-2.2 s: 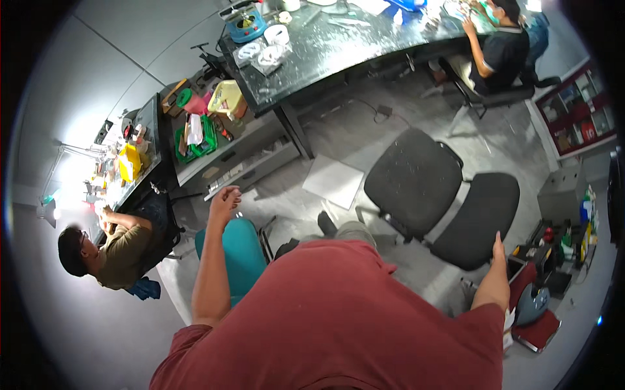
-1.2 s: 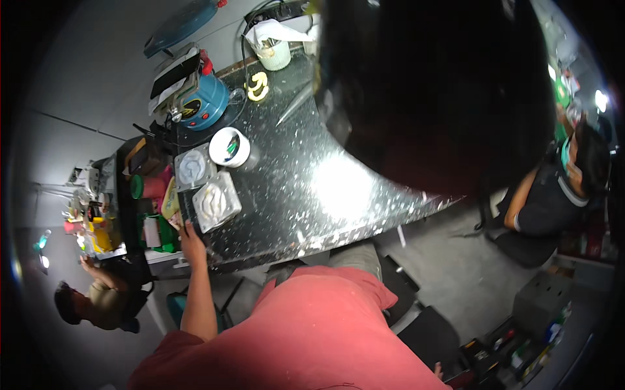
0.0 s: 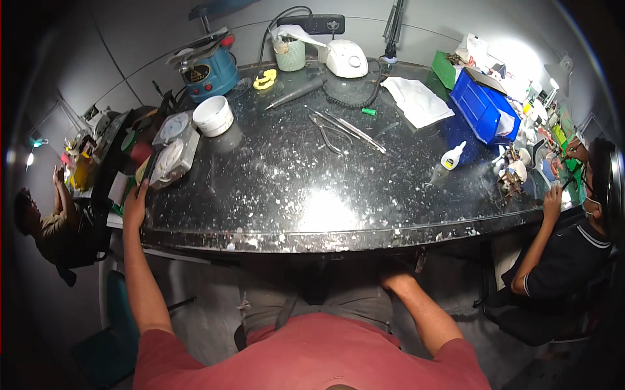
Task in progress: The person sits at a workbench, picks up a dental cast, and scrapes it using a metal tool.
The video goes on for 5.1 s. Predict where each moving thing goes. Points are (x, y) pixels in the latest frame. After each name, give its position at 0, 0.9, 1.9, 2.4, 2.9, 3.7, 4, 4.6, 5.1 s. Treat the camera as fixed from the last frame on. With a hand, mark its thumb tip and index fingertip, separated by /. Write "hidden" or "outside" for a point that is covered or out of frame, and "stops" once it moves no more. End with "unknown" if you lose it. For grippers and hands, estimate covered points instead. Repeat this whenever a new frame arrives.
metal wax knife: (355, 131) (355, 131) (355, 131) (355, 131) (355, 131) (332, 115) (341, 103) hidden hidden
metal pliers: (332, 136) (332, 136) (332, 136) (332, 136) (332, 136) (326, 125) (343, 112) (341, 110) (338, 108)
thin metal carver: (334, 123) (334, 123) (334, 123) (334, 123) (334, 123) (322, 114) (333, 102) hidden hidden
grey rotary handpiece: (295, 95) (295, 95) (295, 95) (295, 95) (295, 95) (295, 95) (295, 95) (290, 97) (287, 59)
right hand: (379, 270)/(378, 257) (369, 260)/(375, 248) unknown

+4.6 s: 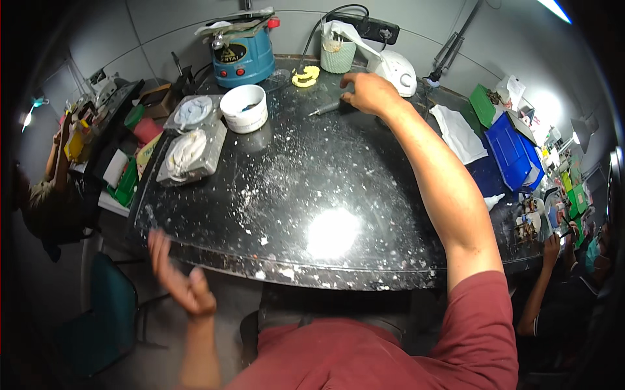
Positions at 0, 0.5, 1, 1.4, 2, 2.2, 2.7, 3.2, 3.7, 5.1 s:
yellow dental cast: (302, 83) (302, 83) (302, 83) (302, 83) (294, 78) (303, 89) (347, 180) (356, 181) stops
yellow dental cast: (311, 72) (311, 72) (311, 72) (311, 72) (334, 108) (343, 124) (370, 174) (377, 172) stops
yellow dental cast: hidden hidden hidden hidden hidden hidden (359, 196) (371, 196) stops
grey rotary handpiece: (333, 105) (341, 63) (400, 17) (387, 27) (377, 41) stops
left hand: (200, 271)/(169, 243) (279, 279)/(278, 270) (299, 262)/(298, 254) (298, 265)/(297, 257) (294, 266)/(296, 257) (204, 275)/(210, 261) (299, 290)/(296, 272) (188, 292)/(202, 274) (200, 265)/(206, 268) (162, 252)/(169, 251)
right hand: (340, 95)/(348, 83) (354, 44)/(359, 44) (379, 28)/(387, 19) (373, 37)/(377, 24) (294, 85)/(302, 72) (307, 102)/(308, 89) (372, 192)/(370, 164) (408, 159)/(405, 145) (409, 164)/(405, 155) (408, 161)/(404, 154)

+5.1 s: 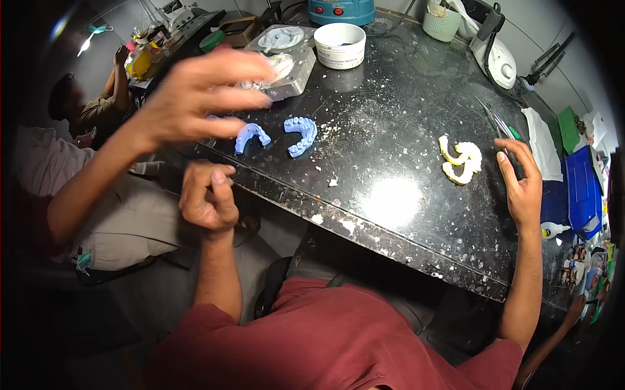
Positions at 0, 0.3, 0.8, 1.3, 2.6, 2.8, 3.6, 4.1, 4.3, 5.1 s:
yellow dental cast: (448, 154) (448, 154) (448, 154) (448, 154) (448, 154) (448, 154) (453, 157) (480, 106) (467, 123) (459, 135)
blue dental cast: (305, 134) (305, 134) (295, 136) (397, 54) (443, 48) stops
blue dental cast: (251, 135) (251, 135) (251, 135) (251, 135) (421, 59) (420, 53) (436, 55) stops
small blue dental cast: (201, 128) (201, 128) (215, 128) (188, 120) (407, 59) (407, 55) (410, 42) stops
metal wax knife: (501, 124) (501, 124) (501, 124) (501, 124) (501, 124) (501, 124) (499, 122) (539, 109) (531, 108) (536, 148)
left hand: (214, 170)/(221, 171) (176, 129)/(169, 120) (212, 125)/(207, 122) (186, 122)/(185, 105) (415, 56)/(400, 49) (421, 52)/(402, 43) (439, 143)/(454, 132) (463, 99)/(465, 103) (445, 107)/(447, 114) (456, 152)/(463, 133)
right hand: (500, 155)/(497, 147) (485, 147)/(484, 135) (295, 129)/(304, 115) (399, 63)/(393, 42) (495, 64)/(496, 75) (509, 111)/(517, 123) (497, 119)/(503, 114) (533, 111)/(531, 95) (528, 128)/(526, 109) (529, 142)/(512, 128)

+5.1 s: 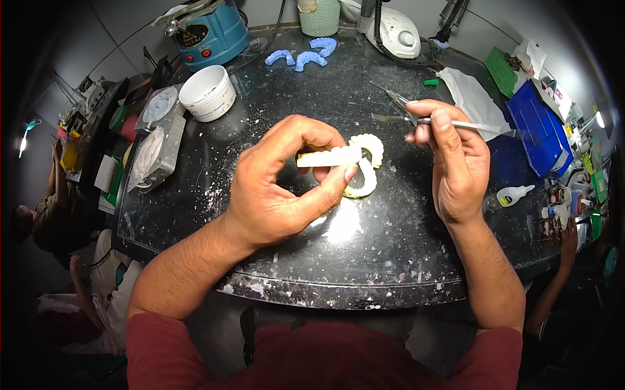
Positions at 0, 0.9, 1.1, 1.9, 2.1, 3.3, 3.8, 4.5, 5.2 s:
yellow dental cast: (328, 157) (320, 130) (282, 140) (269, 147) (265, 151) (358, 132) (357, 137) (348, 154) (349, 157)
metal wax knife: (451, 124) (484, 82) (450, 73) (446, 128) (445, 127) (439, 163) (454, 143) (450, 161) (449, 166)
left hand: (338, 174)/(336, 150) (321, 136)/(322, 129) (277, 106)/(284, 132) (284, 107)/(287, 184) (283, 110)/(279, 193) (317, 130)/(357, 140) (341, 142)/(357, 125) (351, 181)/(343, 125) (354, 190)/(339, 131)
right hand: (442, 117)/(414, 108) (463, 102)/(436, 93) (452, 104)/(430, 78) (440, 124)/(422, 110) (434, 121)/(421, 102) (392, 148)/(390, 133) (448, 116)/(413, 95) (421, 153)/(412, 142) (414, 159)/(406, 151)

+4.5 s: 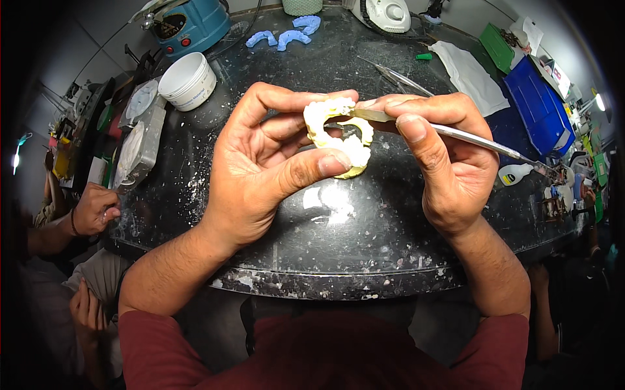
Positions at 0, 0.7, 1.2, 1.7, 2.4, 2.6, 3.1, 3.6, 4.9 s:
yellow dental cast: (326, 129) (327, 132) (327, 134) (327, 131) (328, 132) (327, 135) (327, 133) (333, 134) (296, 107)
metal wax knife: (447, 132) (448, 138) (449, 136) (452, 124) (454, 130) (455, 131) (457, 139) (468, 148) (490, 103)
left hand: (331, 160)/(322, 98) (336, 170)/(317, 105) (336, 172)/(317, 106) (339, 168)/(311, 108) (343, 174)/(315, 109) (343, 176)/(315, 110) (342, 179)/(322, 98) (333, 162)/(335, 89) (259, 109)/(324, 88)
right hand: (413, 125)/(403, 113) (405, 132)/(395, 123) (405, 129)/(392, 120) (421, 120)/(399, 111) (414, 125)/(396, 116) (418, 126)/(395, 118) (414, 139)/(401, 121) (420, 133)/(406, 122) (471, 88)/(437, 65)

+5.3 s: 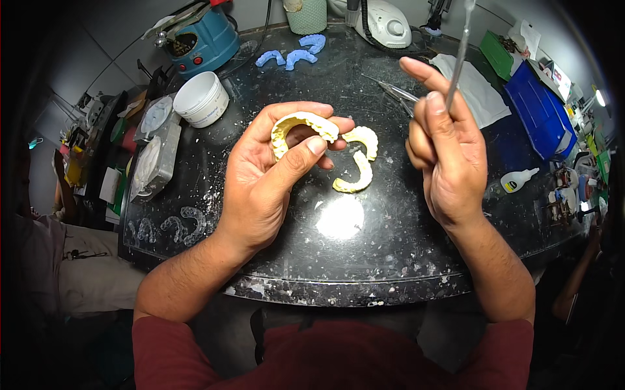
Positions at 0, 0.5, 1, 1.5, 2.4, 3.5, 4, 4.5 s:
yellow dental cast: (298, 125) (303, 131) (309, 144) (313, 149) (310, 150) (309, 152) (306, 157) (309, 151)
metal wax knife: (457, 70) (442, 132) (444, 157) (449, 159) (438, 152) (433, 182) (431, 193) (437, 186)
left hand: (316, 141)/(323, 107) (323, 147)/(329, 118) (334, 159)/(337, 126) (337, 165)/(337, 128) (318, 151)/(331, 111) (325, 164)/(341, 133) (313, 172)/(333, 135) (290, 141)/(339, 137)
right hand: (441, 92)/(402, 78) (427, 122)/(391, 112) (400, 157)/(391, 147) (394, 163)/(391, 150) (398, 156)/(398, 127) (399, 174)/(399, 158) (396, 186)/(394, 169) (393, 175)/(392, 159)

